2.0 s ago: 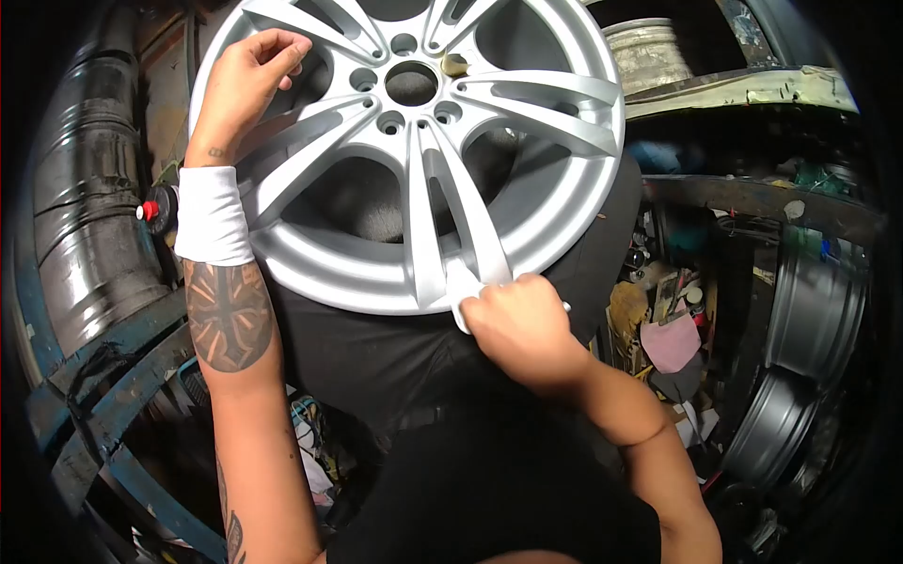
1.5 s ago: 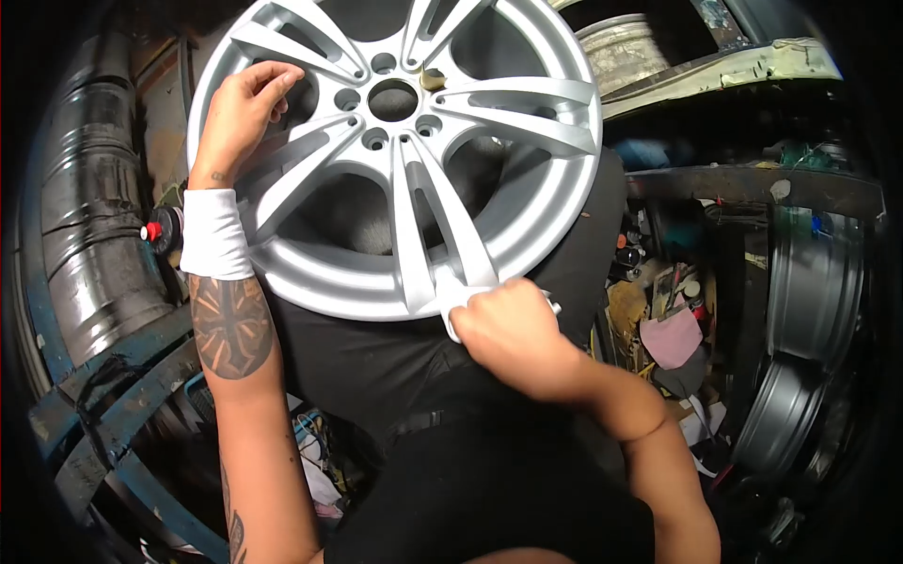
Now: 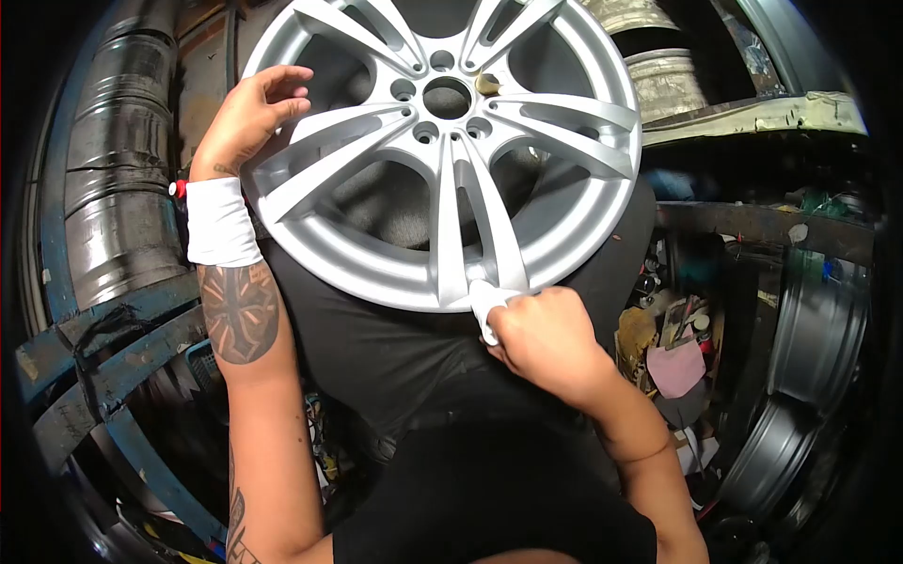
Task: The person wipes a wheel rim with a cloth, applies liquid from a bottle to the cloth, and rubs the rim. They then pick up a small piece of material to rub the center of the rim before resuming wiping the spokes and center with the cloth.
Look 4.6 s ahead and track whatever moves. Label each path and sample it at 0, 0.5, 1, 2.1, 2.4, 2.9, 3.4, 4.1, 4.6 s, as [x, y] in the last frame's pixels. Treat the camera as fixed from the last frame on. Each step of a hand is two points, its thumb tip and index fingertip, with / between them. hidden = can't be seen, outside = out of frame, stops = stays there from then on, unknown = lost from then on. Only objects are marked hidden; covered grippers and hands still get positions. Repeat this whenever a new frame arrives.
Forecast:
white polishing cloth: [485, 306] [483, 299] [483, 299] [540, 281] [560, 265] [479, 290] [486, 290] [389, 258] [347, 179]
black bottle with red cap: [181, 192] [181, 192] [181, 192] [181, 192] [181, 192] [181, 192] [222, 230] [122, 110] [177, 34]
left hand: [307, 95]/[310, 77] [310, 126]/[315, 109] [319, 118]/[328, 87] [519, 251]/[512, 245] [413, 154]/[379, 161] [195, 132]/[174, 134] [227, 189]/[223, 203] [141, 115]/[206, 45] [157, 52]/[263, 1]
right hand: [493, 339]/[514, 330] [499, 329]/[512, 328] [503, 324]/[510, 328] [599, 264]/[530, 227] [545, 276]/[547, 266] [456, 328]/[492, 315] [471, 309]/[495, 305] [368, 214]/[361, 219] [294, 166]/[344, 163]

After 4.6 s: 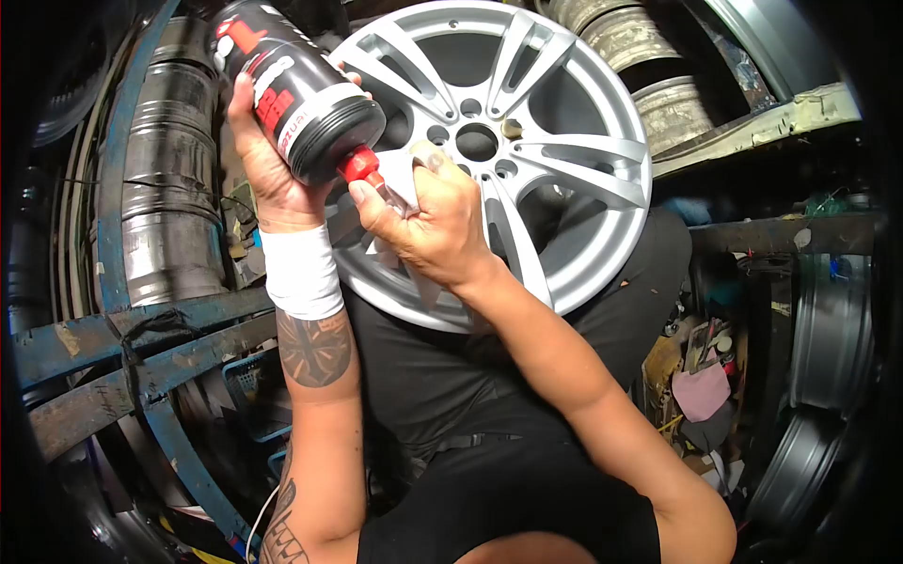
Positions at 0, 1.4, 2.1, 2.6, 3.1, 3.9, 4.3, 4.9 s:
white polishing cloth: [399, 211] [414, 263] [470, 291] [484, 272] [514, 285] [545, 296] [577, 293] [515, 320]
black bottle with red cap: [293, 90] [214, 153] [274, 224] [267, 216] [261, 208] stops
left hand: [231, 89]/[320, 55] [164, 156]/[230, 95] [261, 191]/[262, 203] [284, 118]/[286, 109] [519, 310]/[495, 246] [533, 302]/[532, 283] [403, 162]/[398, 155] [362, 181]/[355, 157]
right hand: [357, 198]/[396, 198] [459, 220]/[401, 220] [512, 251]/[461, 245] [532, 241]/[478, 225] [547, 268]/[489, 254] [585, 293]/[530, 258] [576, 313]/[583, 322] [528, 343]/[546, 340]

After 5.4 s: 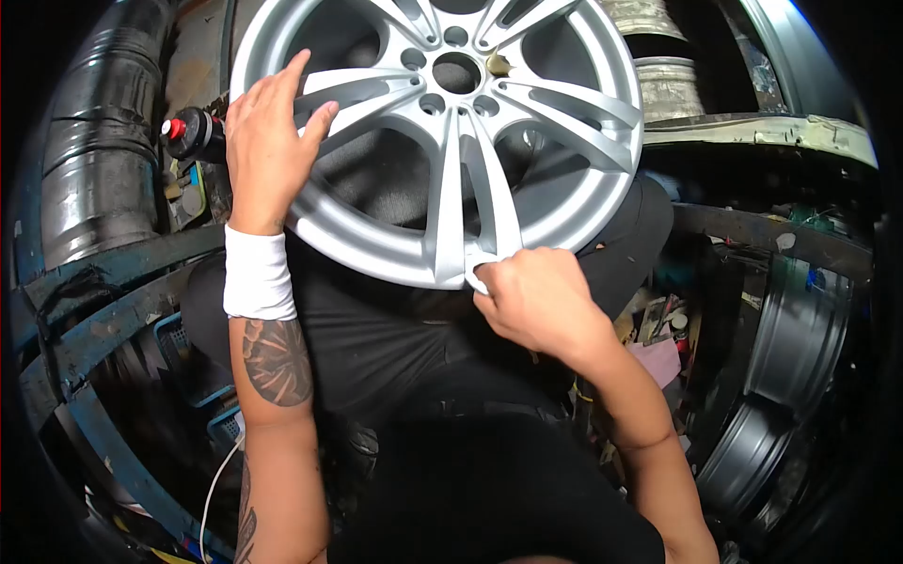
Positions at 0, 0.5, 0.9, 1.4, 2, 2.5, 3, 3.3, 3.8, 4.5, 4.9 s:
white polishing cloth: [480, 272] [486, 281] [483, 275] [481, 280] [485, 281] [480, 285] [479, 270] [482, 273] [486, 291] [483, 273] [480, 271]
white wiping rag: [268, 446] [268, 446] [268, 446] [268, 446] [268, 446] [268, 446] [268, 446] [254, 440] [293, 458] [392, 267] [391, 263]
left hand: [331, 103]/[309, 54] [286, 106]/[254, 69] [269, 130]/[251, 104] [267, 133]/[261, 108] [270, 130]/[262, 103] [255, 143]/[221, 114] [260, 424]/[279, 433] [258, 431]/[258, 442] [265, 463]/[273, 452] [413, 288]/[409, 254] [424, 294]/[400, 250]
right hand: [485, 292]/[506, 291] [493, 317]/[507, 308] [488, 306]/[504, 302] [485, 311]/[504, 305] [491, 309]/[506, 300] [484, 310]/[508, 302] [486, 291]/[505, 277] [488, 295]/[503, 282] [493, 319]/[508, 302] [486, 304]/[499, 292] [486, 306]/[499, 294]

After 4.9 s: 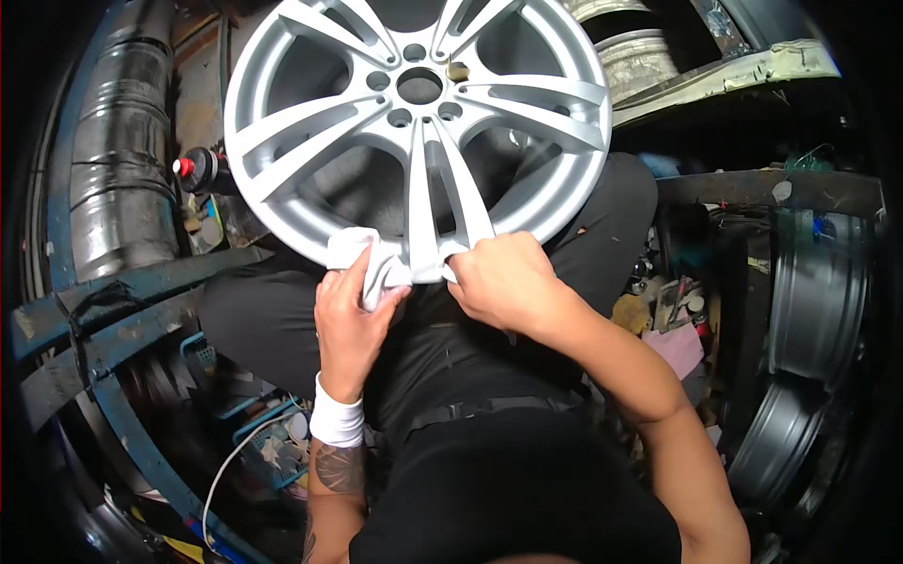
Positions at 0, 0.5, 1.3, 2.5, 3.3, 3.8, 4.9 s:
white polishing cloth: [451, 262] [475, 293] [540, 146] [451, 260] [453, 260] [461, 262] [476, 234]
white wiping rag: [370, 262] [416, 275] [455, 252] [352, 237] [346, 238] [342, 234] [248, 124]
left hand: [400, 287]/[373, 249] [422, 272]/[410, 241] [461, 273]/[452, 256] [344, 228]/[347, 215] [345, 238]/[345, 220] [339, 233]/[341, 211] [234, 90]/[249, 92]
right hand: [459, 294]/[474, 283] [496, 305]/[506, 299] [543, 169]/[543, 172] [458, 286]/[476, 290] [458, 303]/[473, 304] [476, 287]/[487, 289] [491, 180]/[469, 187]

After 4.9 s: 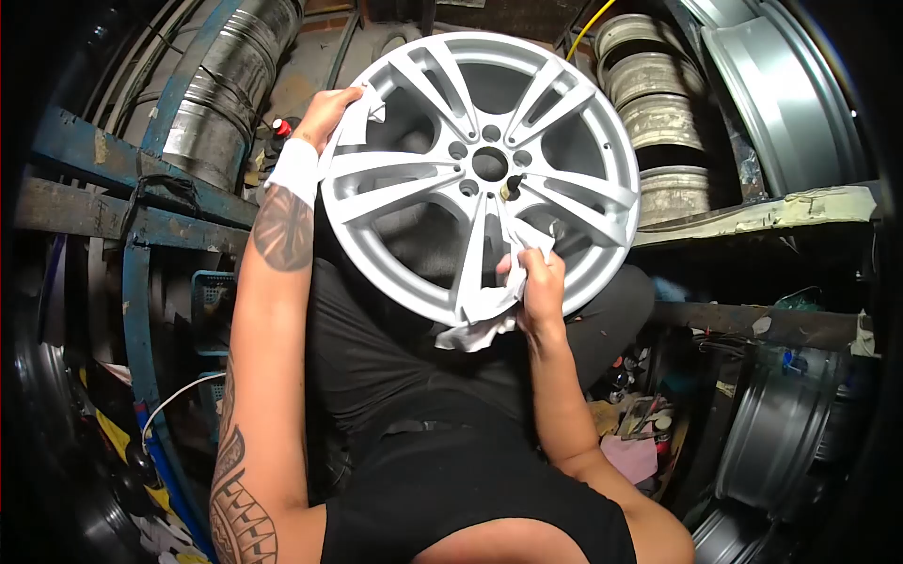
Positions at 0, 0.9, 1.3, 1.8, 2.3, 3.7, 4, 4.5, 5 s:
white polishing cloth: [497, 289] [497, 304] [482, 307] [481, 314] [487, 320] [481, 313] stops
white wiping rag: [356, 124] [356, 176] [358, 177] [363, 174] [367, 150] [404, 207] [396, 203] [384, 196] [406, 209]
left hand: [356, 90]/[366, 98] [365, 133]/[351, 137] [367, 138]/[355, 140] [369, 130]/[353, 127] [366, 133]/[360, 117] [405, 173]/[418, 165] [405, 162]/[407, 161] [364, 127]/[394, 133] [430, 173]/[427, 164]
right hand: [523, 252]/[505, 251] [504, 322]/[507, 324] [492, 347]/[501, 339] [491, 350]/[503, 341] [475, 338]/[496, 329] [482, 347]/[499, 340] [479, 347]/[497, 338] [475, 354]/[498, 337] [477, 343]/[499, 328]

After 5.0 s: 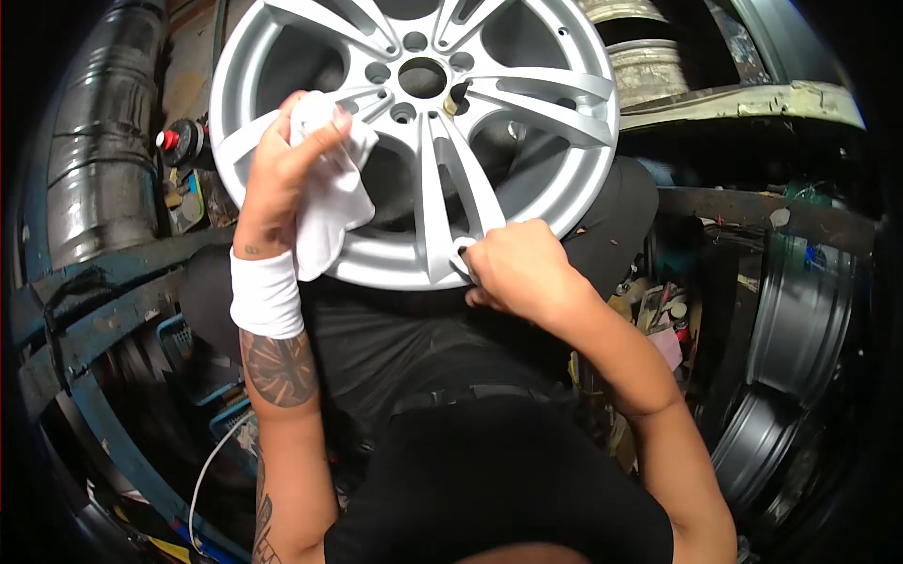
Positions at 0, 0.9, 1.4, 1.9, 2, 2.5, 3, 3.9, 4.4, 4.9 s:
white polishing cloth: [463, 258] [468, 258] [477, 274] [527, 286] [518, 260] [467, 258] [563, 272] [571, 274] [466, 265] [481, 312]
white wiping rag: [330, 176] [379, 191] [368, 180] [363, 182] [370, 179] [395, 210] [461, 232] [357, 313] [342, 239] [397, 389]
left hand: [345, 117]/[339, 107] [418, 188]/[417, 157] [396, 150]/[391, 129] [390, 157]/[378, 141] [400, 158]/[387, 144] [417, 198]/[422, 148] [467, 292]/[468, 221] [322, 325]/[321, 290] [326, 263]/[325, 228] [412, 416]/[398, 396]
right hand: [475, 301]/[495, 276] [480, 302]/[495, 279] [480, 311]/[501, 289] [526, 323]/[542, 294] [506, 296]/[534, 270] [478, 298]/[489, 276] [559, 306]/[573, 286] [560, 297]/[571, 279] [474, 308]/[491, 290] [479, 362]/[500, 317]

